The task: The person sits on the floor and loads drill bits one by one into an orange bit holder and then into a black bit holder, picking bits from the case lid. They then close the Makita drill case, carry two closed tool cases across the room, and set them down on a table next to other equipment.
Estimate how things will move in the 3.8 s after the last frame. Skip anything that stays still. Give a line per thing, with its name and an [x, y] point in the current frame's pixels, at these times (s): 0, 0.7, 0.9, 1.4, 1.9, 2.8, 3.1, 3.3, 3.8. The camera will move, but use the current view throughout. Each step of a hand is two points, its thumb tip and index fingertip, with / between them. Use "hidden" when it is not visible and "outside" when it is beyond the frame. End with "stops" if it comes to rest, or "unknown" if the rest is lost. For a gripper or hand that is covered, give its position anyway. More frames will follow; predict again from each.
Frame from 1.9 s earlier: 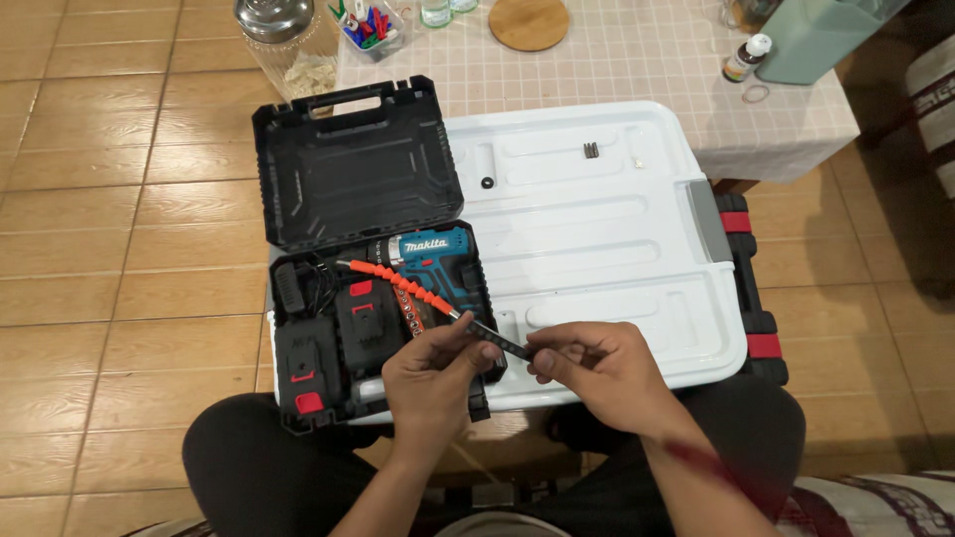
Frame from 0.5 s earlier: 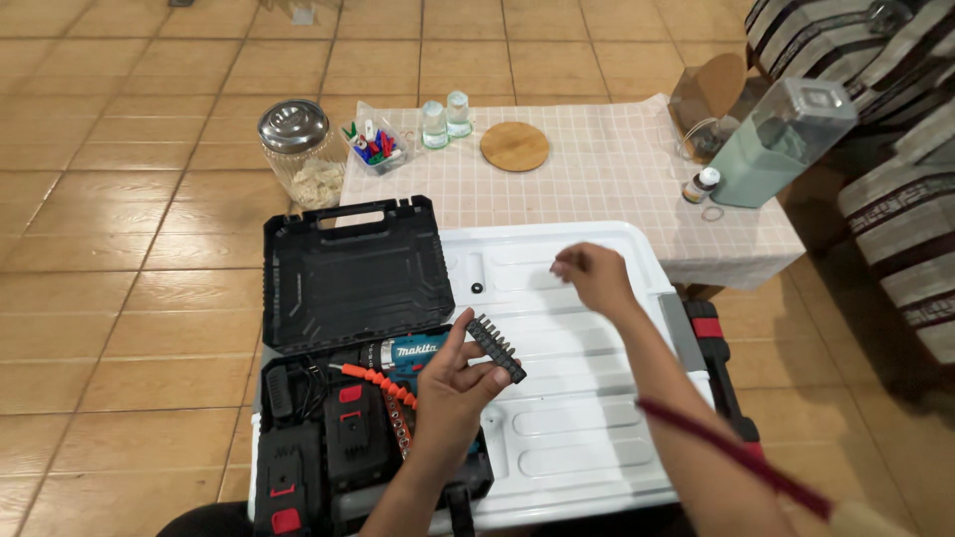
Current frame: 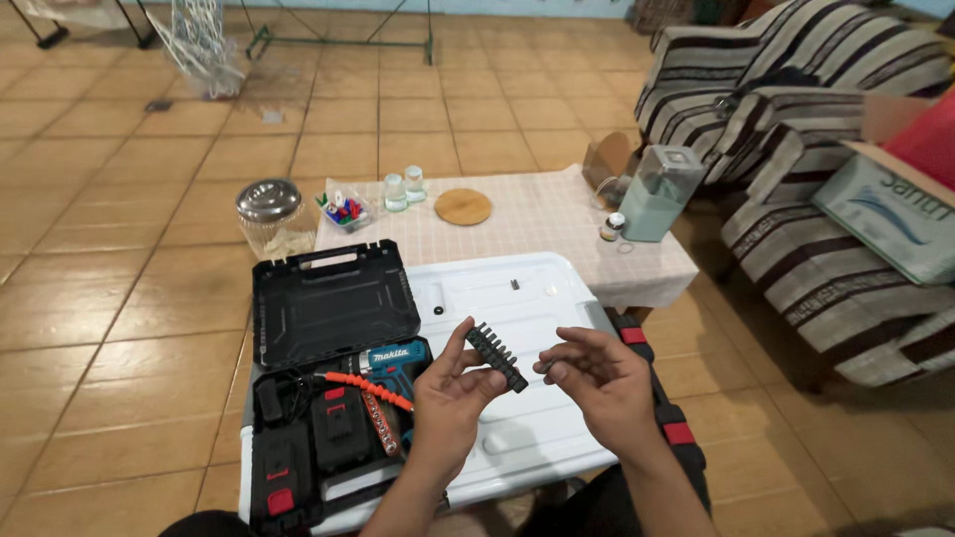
black bit holder strip: [497, 358] [506, 410] [506, 406] [507, 393] [503, 395] [510, 411] [498, 405] stops
small metal screwdriver bit: [540, 362] [541, 442] [541, 439] [537, 407] [529, 407] [537, 427] [526, 426] [523, 425] [519, 421]
left hand: [502, 378]/[473, 320] [513, 432]/[489, 356] [515, 426]/[488, 352] [514, 416]/[483, 344] [509, 417]/[481, 348] [515, 436]/[500, 365] [500, 424]/[486, 356] stops
right hand: [554, 369]/[557, 335] [558, 436]/[596, 386] [557, 432]/[592, 381] [546, 410]/[541, 390] [538, 406]/[536, 392] [547, 423]/[544, 416] [532, 416]/[533, 423] [525, 419]/[526, 426] [521, 418]/[512, 424]

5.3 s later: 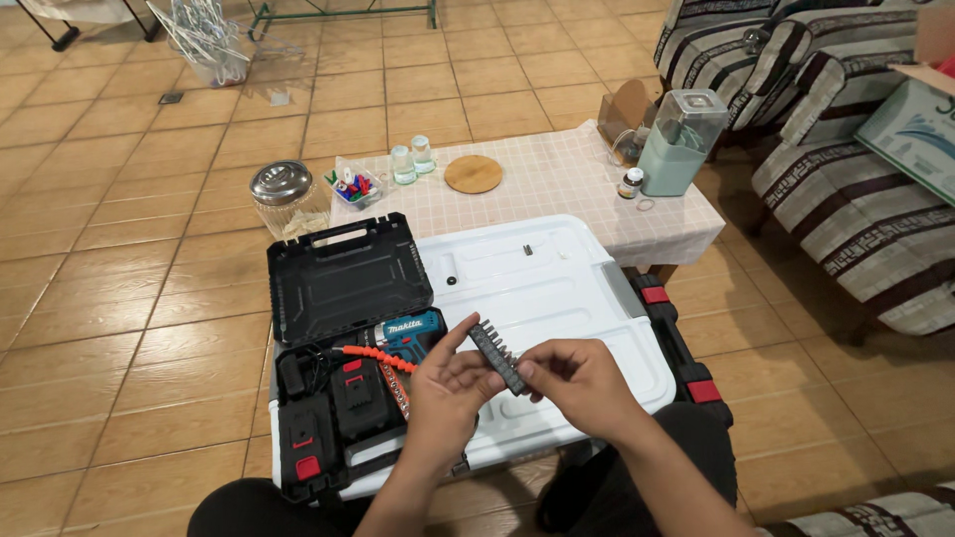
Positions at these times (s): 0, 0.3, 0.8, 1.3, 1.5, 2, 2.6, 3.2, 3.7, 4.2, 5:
black bit holder strip: [498, 358] [500, 366] [463, 347] [466, 351] [470, 353] [457, 352] [467, 387] [484, 402] [478, 401] [485, 413] [489, 420]
small metal screwdriver bit: [525, 251] [525, 251] [525, 251] [526, 246] [530, 241] [514, 317] [524, 370] [512, 405] [509, 412] [512, 429] [517, 438]
left hand: [503, 378]/[477, 318] [505, 385]/[485, 326] [472, 361]/[449, 321] [468, 353]/[450, 325] [477, 359]/[452, 327] [465, 370]/[436, 318] [480, 412]/[441, 335] [479, 409]/[461, 365] [498, 435]/[457, 350] [486, 439]/[459, 358] [494, 446]/[480, 371]
right hand: [522, 368]/[516, 371] [522, 378]/[520, 384] [536, 277]/[530, 266] [531, 257]/[528, 246] [530, 251]/[530, 246] [529, 327]/[538, 279] [544, 368]/[543, 342] [523, 392]/[512, 396] [524, 404]/[519, 398] [522, 426]/[523, 429] [538, 444]/[532, 435]

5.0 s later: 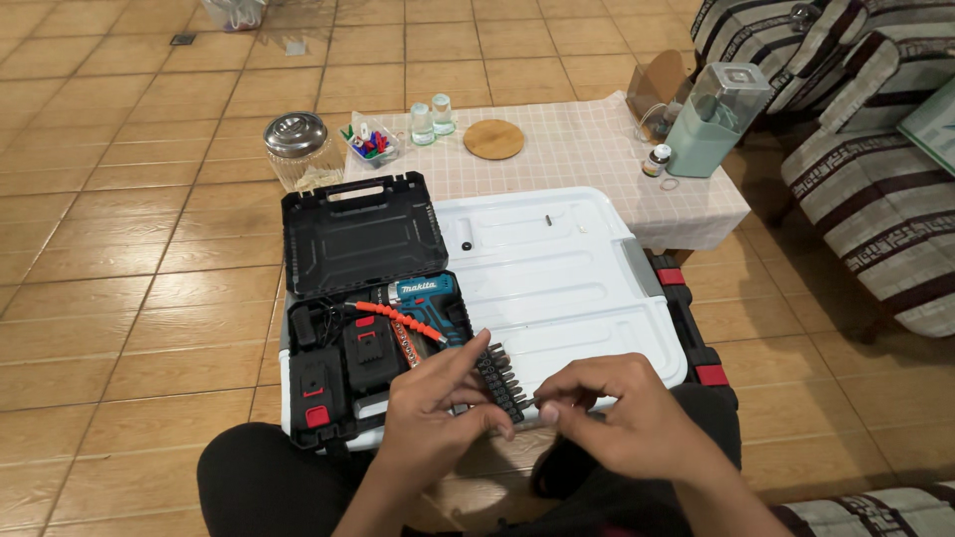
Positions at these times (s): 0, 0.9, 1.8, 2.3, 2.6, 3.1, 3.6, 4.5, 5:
black bit holder strip: [500, 385] [507, 402] [497, 370] [489, 360] [462, 355] [456, 359] [480, 349] [466, 408] [483, 399]
small metal screwdriver bit: [548, 221] [548, 221] [548, 221] [548, 221] [548, 221] [543, 211] [539, 322] [530, 417] [523, 411]
left hand: [503, 410]/[493, 336] [499, 421]/[502, 358] [487, 365]/[478, 326] [494, 387]/[478, 318] [467, 378]/[442, 327] [463, 382]/[438, 335] [488, 378]/[459, 309] [484, 435]/[441, 365] [500, 432]/[445, 340]
right hand: [548, 411]/[542, 402] [535, 426]/[536, 433] [539, 378]/[524, 390] [513, 402]/[505, 393] [556, 268]/[556, 263] [541, 217]/[541, 212] [544, 328]/[553, 287] [538, 417]/[532, 398] [536, 414]/[527, 397]

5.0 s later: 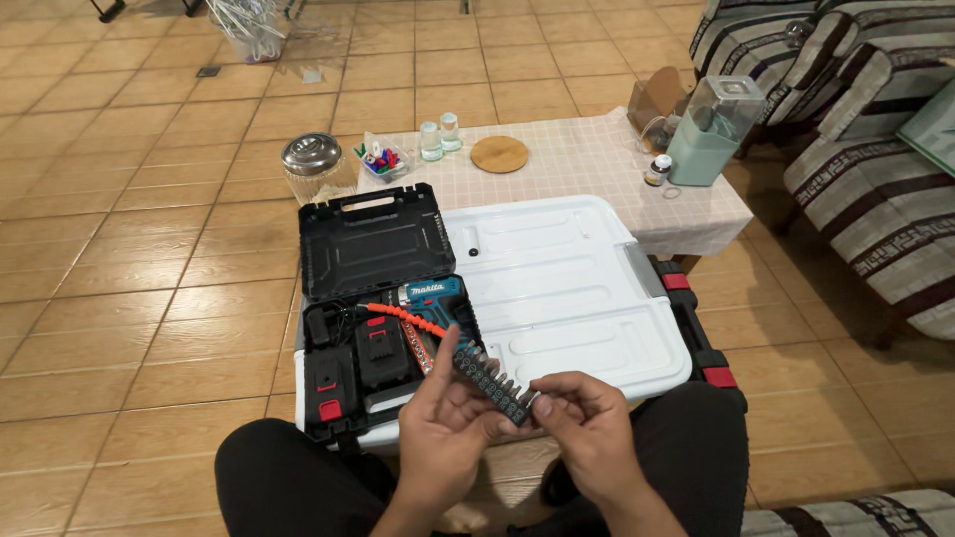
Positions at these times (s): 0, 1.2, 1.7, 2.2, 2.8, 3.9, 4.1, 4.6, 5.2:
black bit holder strip: [491, 386] [500, 391] [508, 401] [502, 405] [508, 412] [514, 453] [519, 463] [507, 387] [490, 380]
small metal screwdriver bit: [530, 395] [529, 408] [535, 422] [528, 428] [528, 439] hidden hidden hidden hidden
left hand: [508, 415]/[454, 330] [495, 417]/[471, 337] [509, 440]/[491, 341] [502, 425]/[497, 356] [507, 440]/[504, 370] [513, 456]/[523, 417] [516, 460]/[529, 418] [474, 386]/[473, 367] [450, 371]/[457, 368]
right hand: [542, 402]/[534, 386] [542, 414]/[532, 404] [553, 431]/[548, 424] [541, 434]/[541, 444] [540, 448]/[541, 458] [547, 498]/[555, 498] [548, 504]/[560, 507] [544, 387]/[527, 375] [541, 391]/[515, 369]

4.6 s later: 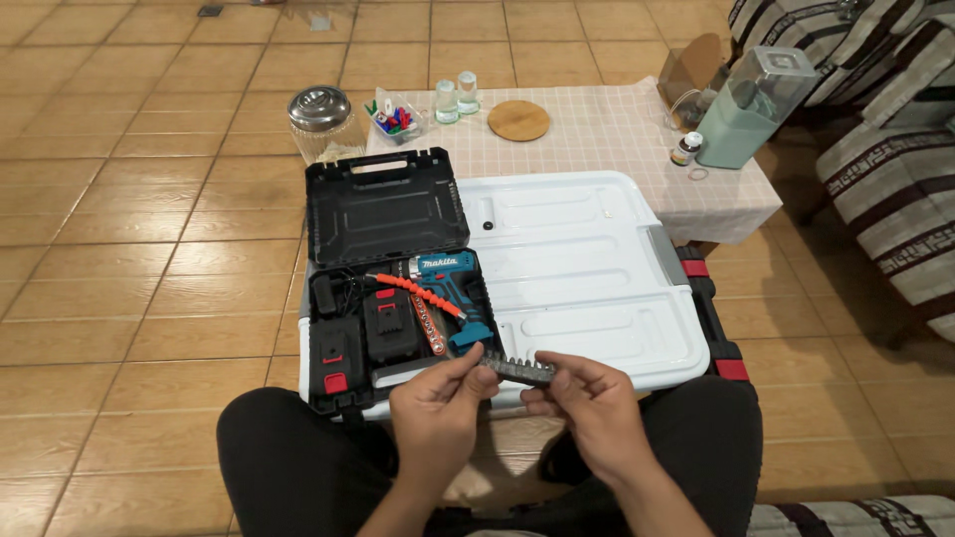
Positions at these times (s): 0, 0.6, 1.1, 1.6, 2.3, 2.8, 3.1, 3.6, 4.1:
black bit holder strip: [518, 370] [500, 362] [496, 358] [432, 249] hidden hidden hidden hidden hidden
black Makita drill case: [392, 268] [392, 268] [392, 268] [392, 268] [392, 268] [392, 268] [392, 268] [392, 268] [426, 242]
orange flexible drill shaft: [421, 291] [421, 291] [421, 291] [421, 291] [431, 279] [435, 281] [433, 279] [424, 253] [424, 253]
left hand: [485, 368]/[483, 348] [459, 351]/[466, 347] [462, 370]/[451, 331] [397, 250]/[386, 227] [427, 275]/[428, 253] [425, 292]/[428, 270] [427, 297]/[427, 269] [314, 211]/[320, 224] [349, 195]/[355, 208]
right hand: [556, 372]/[538, 358] [552, 376]/[526, 352] [530, 366]/[531, 328] [457, 256]/[458, 249] [455, 303]/[462, 305] [440, 319]/[447, 317] [436, 325]/[445, 319] [487, 202]/[485, 208] [495, 183]/[489, 172]

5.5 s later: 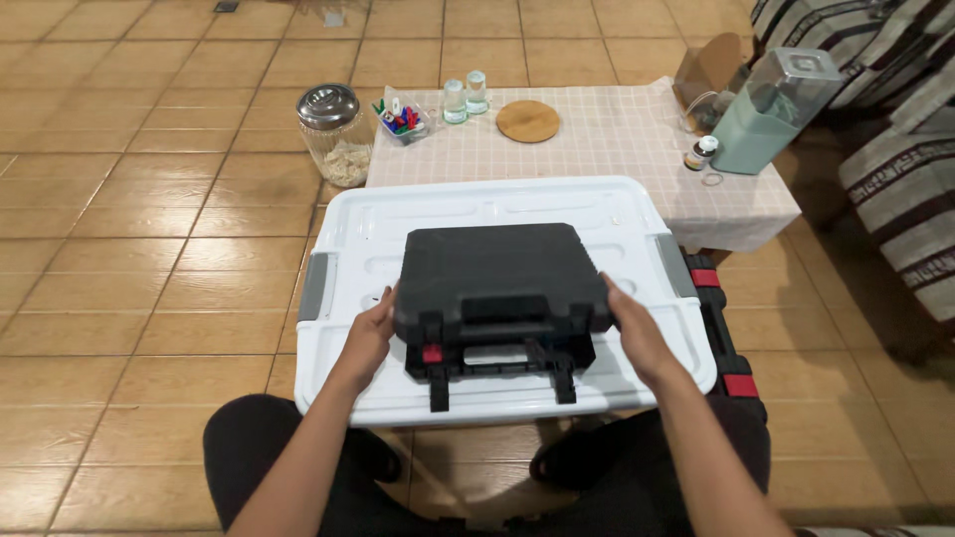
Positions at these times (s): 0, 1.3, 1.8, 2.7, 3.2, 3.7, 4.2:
left hand: [398, 317]/[404, 285] [443, 440]/[434, 346] [439, 393]/[430, 348] [522, 406]/[515, 395] [571, 406]/[548, 353] [571, 376]/[551, 359] [508, 385]/[497, 367]
right hand: [615, 292]/[597, 278] [481, 437]/[489, 390] [456, 393]/[465, 350] [602, 385]/[609, 361] [589, 403]/[607, 352] [585, 375]/[599, 349] [561, 393]/[558, 369]

